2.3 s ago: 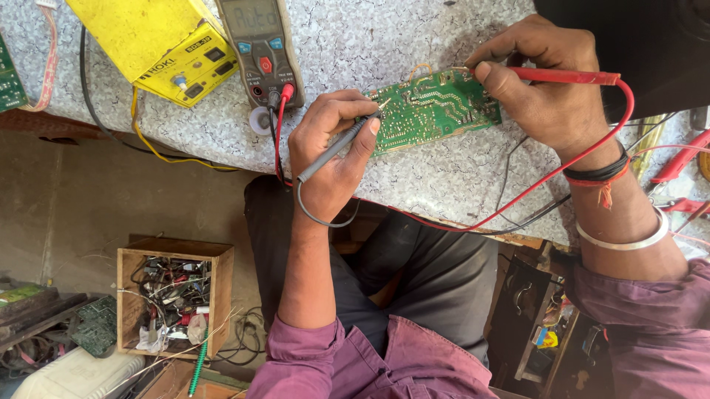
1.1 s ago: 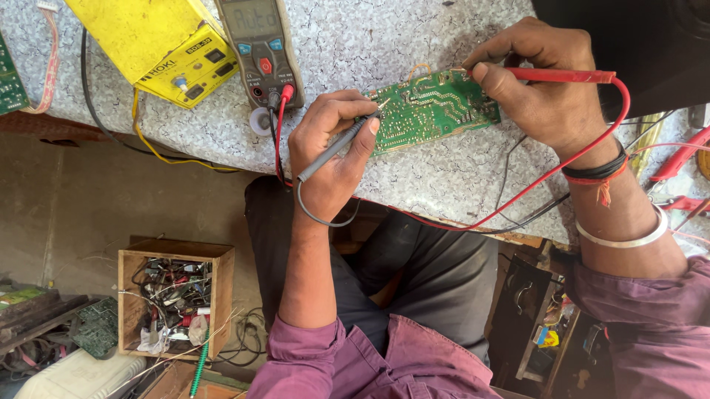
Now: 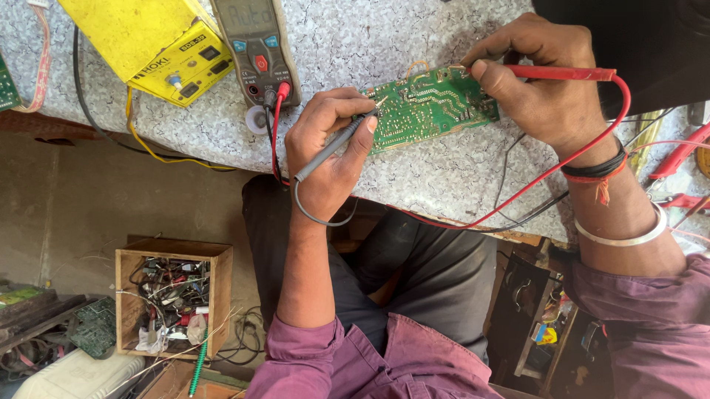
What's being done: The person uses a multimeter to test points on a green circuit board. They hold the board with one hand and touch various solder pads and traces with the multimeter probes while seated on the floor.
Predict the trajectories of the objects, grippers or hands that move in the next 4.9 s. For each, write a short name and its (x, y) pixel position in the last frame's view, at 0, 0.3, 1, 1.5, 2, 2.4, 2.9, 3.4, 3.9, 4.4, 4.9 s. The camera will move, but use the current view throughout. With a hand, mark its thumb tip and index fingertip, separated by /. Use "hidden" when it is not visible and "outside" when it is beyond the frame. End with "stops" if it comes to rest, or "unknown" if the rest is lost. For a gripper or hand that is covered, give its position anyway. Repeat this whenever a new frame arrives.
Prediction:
red multimeter probe: (544, 72) (547, 73) (538, 80) (509, 111) (493, 108) (484, 102) (485, 100) (487, 100) (503, 82) stops
grey multimeter probe: (335, 145) (335, 145) (335, 146) (336, 143) (335, 144) (336, 144) (329, 140) (331, 139) (329, 139) (323, 137) (321, 136)
left hand: (376, 118)/(369, 106) (376, 119)/(369, 106) (375, 119)/(368, 106) (376, 118)/(370, 107) (377, 118)/(370, 107) (377, 118)/(371, 107) (371, 107)/(363, 101) (372, 106)/(364, 106) (372, 110)/(367, 106) (363, 104)/(358, 105) (356, 102)/(355, 103)
right hand: (477, 70)/(475, 62) (485, 72)/(479, 67) (473, 85)/(472, 83) (458, 131)/(451, 111) (448, 133)/(438, 110) (450, 126)/(434, 99) (451, 122)/(437, 98) (451, 119)/(437, 96) (462, 97)/(458, 75) stops

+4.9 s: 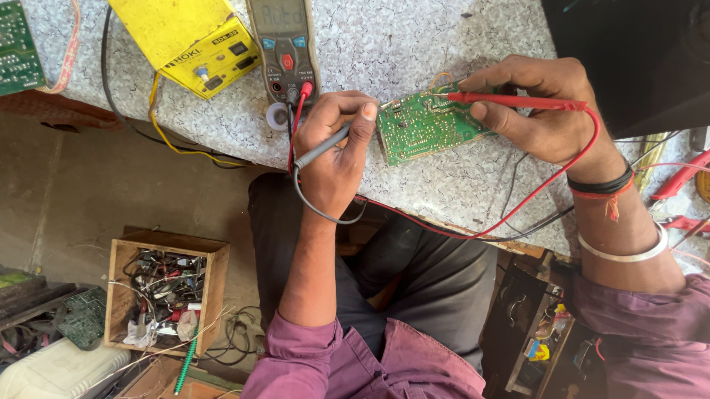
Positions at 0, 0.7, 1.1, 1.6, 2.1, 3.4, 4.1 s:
red multimeter probe: (513, 101) (512, 101) (512, 102) (512, 102) (512, 102) (488, 127) (488, 128)
left hand: (373, 107)/(370, 108) (371, 108)/(370, 112) (372, 110)/(371, 112) (380, 112)/(373, 113) stops
right hand: (474, 114)/(470, 93) (473, 115)/(470, 93) (472, 115)/(470, 93) (473, 114)/(469, 93) (472, 114)/(470, 92) (463, 145)/(445, 120) (463, 147)/(445, 122)

